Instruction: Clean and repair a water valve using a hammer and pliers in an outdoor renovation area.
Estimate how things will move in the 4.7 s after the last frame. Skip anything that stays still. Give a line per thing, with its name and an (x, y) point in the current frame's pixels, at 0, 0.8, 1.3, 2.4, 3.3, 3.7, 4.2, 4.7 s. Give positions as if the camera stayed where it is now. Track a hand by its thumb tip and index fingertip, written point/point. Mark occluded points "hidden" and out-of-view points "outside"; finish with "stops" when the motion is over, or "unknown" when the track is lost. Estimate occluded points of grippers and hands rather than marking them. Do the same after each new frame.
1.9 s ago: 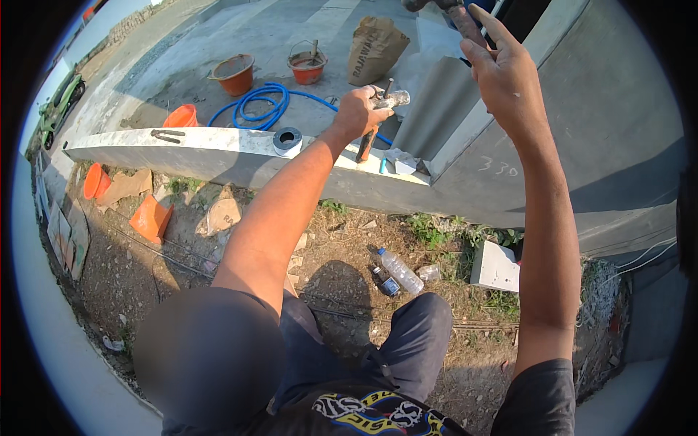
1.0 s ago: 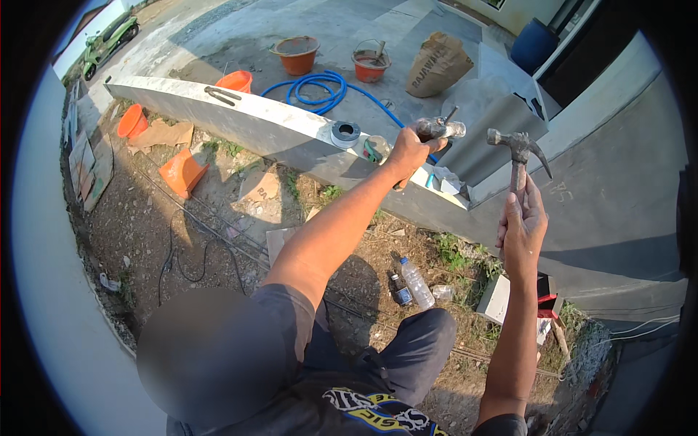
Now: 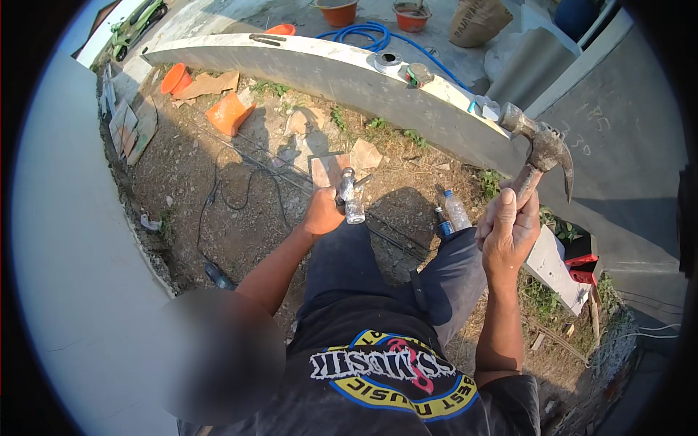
claw hammer with reddish handle: (530, 174) (595, 169) (623, 206) (460, 191) (451, 210) (433, 217) (423, 226) (406, 234)
ball-peen hammer with orange and black handle: (340, 203) (345, 198) (350, 191) (344, 189) (366, 208) (358, 221) (365, 231) (352, 242)
left hand: (352, 203)/(347, 197) (357, 197)/(352, 191) (361, 192)/(352, 189) (361, 194)/(352, 181) (384, 217)/(392, 200) (375, 223)/(383, 209) (385, 223)/(382, 221) (381, 226)/(377, 220)
right hand: (494, 192)/(488, 185) (550, 183)/(540, 185) (578, 195)/(566, 192) (457, 215)/(461, 213) (446, 230)/(448, 233) (432, 236)/(437, 232) (424, 248)/(429, 242) (412, 258)/(418, 246)

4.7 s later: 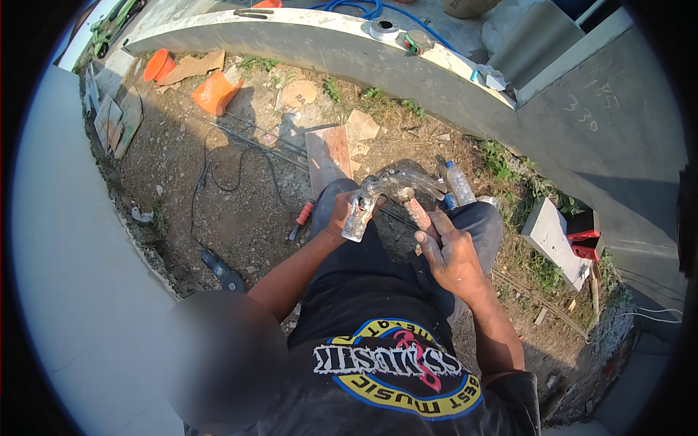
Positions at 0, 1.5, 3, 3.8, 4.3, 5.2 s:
claw hammer with reddish handle: (414, 208) (590, 140) (495, 121) (446, 164) (482, 169) (466, 173)
ball-peen hammer with orange and black handle: (353, 218) (361, 162) (342, 161) (347, 156) (340, 166) (359, 177)
left hand: (383, 200)/(378, 193) (372, 164)/(365, 162) (351, 161)/(345, 156) (350, 158)/(337, 156) (346, 168)/(334, 159) (380, 184)/(372, 191)
right hand: (421, 234)/(428, 221) (516, 155)/(524, 154) (491, 151)/(493, 151) (449, 189)/(454, 185) (471, 191)/(472, 196) (459, 198)/(463, 203)

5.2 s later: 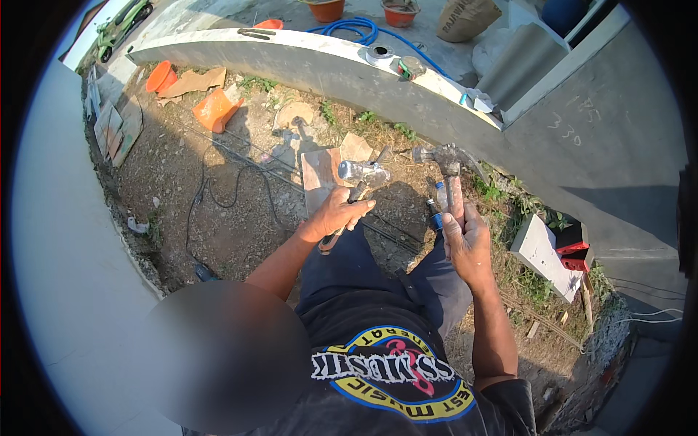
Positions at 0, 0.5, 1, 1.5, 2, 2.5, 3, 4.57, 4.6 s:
claw hammer with reddish handle: (454, 191) (432, 209) (604, 163) (439, 174) (436, 183) (465, 163) (524, 139) (491, 183) (484, 186)
ball-peen hammer with orange and black handle: (353, 196) (352, 215) (349, 189) (354, 186) (347, 192) (344, 192) (340, 189) (356, 185) (357, 187)
left hand: (373, 202)/(365, 209) (368, 219)/(365, 225) (364, 193)/(360, 189) (355, 196)/(353, 188) (353, 199)/(348, 192) (354, 197)/(346, 194) (349, 195)/(343, 186) (363, 187)/(351, 177) (366, 189)/(353, 179)
right hand: (447, 214)/(451, 219) (426, 233)/(433, 233) (540, 176)/(537, 171) (482, 198)/(484, 194) (452, 201)/(455, 205) (474, 191)/(471, 195) (520, 175)/(511, 174) (476, 204)/(475, 207) (470, 208)/(470, 212)

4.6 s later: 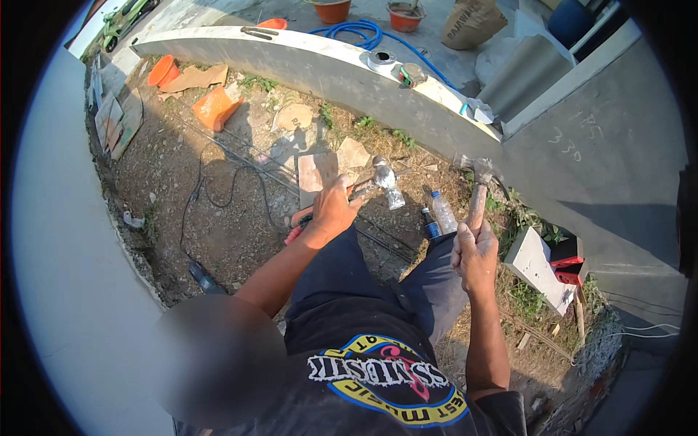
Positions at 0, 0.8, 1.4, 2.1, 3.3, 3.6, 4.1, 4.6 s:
claw hammer with reddish handle: (479, 199) (445, 192) (419, 187) (454, 196) (447, 202) (412, 206) (422, 205) (404, 186)
ball-peen hammer with orange and black handle: (351, 194) (376, 216) (360, 219) (363, 208) (362, 207) (359, 204) (343, 156) (335, 158)
left hand: (360, 196)/(348, 186) (392, 222)/(384, 217) (369, 224)/(370, 209) (367, 214)/(364, 206) (370, 211)/(363, 200) (367, 212)/(358, 200) (352, 161)/(344, 149) (345, 163)/(334, 151)
right hand: (463, 221)/(463, 225) (415, 223)/(429, 209) (390, 232)/(409, 210) (431, 218)/(436, 214) (419, 224)/(428, 224) (411, 229)/(420, 233) (421, 229)/(428, 237) (407, 214)/(414, 217)

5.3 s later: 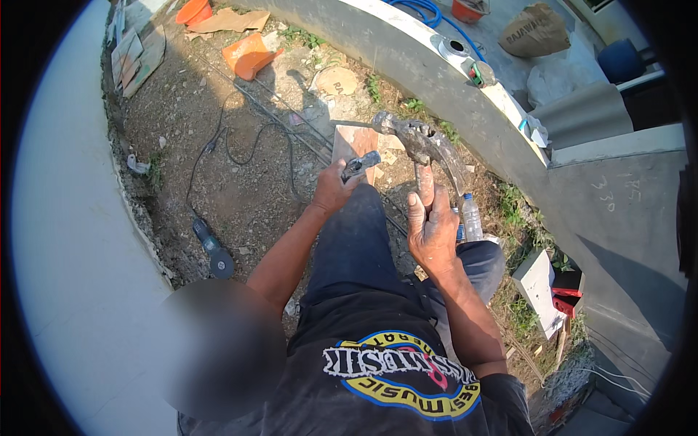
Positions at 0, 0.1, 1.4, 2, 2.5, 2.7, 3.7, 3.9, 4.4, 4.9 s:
claw hammer with reddish handle: (423, 172) (395, 181) (422, 147) (429, 207) (408, 222) stops
ball-peen hammer with orange and black handle: (353, 171) (352, 171) (351, 169) (333, 151) (389, 168) (432, 164) hidden hidden (658, 283) hidden
left hand: (360, 176)/(348, 163) (362, 175)/(349, 161) (356, 174)/(346, 159) (316, 117)/(319, 116) (364, 115)/(371, 122) (428, 120)/(421, 128) (341, 150)/(340, 149) (303, 151)/(304, 150) (313, 157)/(312, 156) (367, 239)/(354, 200)
right hand: (411, 195)/(419, 188) (396, 202)/(404, 197) (417, 178)/(427, 182) (423, 215)/(423, 224) (405, 198)/(418, 177) (422, 188)/(435, 180) unknown

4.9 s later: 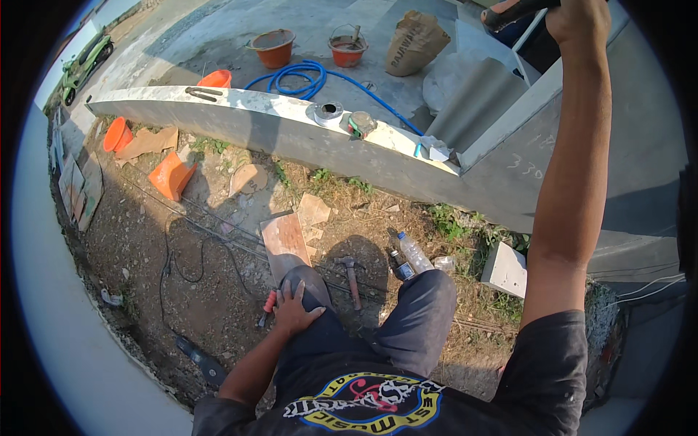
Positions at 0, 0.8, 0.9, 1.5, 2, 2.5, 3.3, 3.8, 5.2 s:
ball-peen hammer with orange and black handle: (545, 4) (432, 103) (432, 106) (385, 182) (359, 259) (321, 266) (314, 284) (313, 281) (275, 299)
left hand: (323, 312)/(300, 282) (328, 308)/(307, 280) (325, 313)/(305, 285) (321, 300)/(300, 279) (359, 263)/(358, 243) (342, 266)/(338, 270) (325, 279)/(326, 266) (332, 278)/(328, 267) (295, 302)/(294, 290)

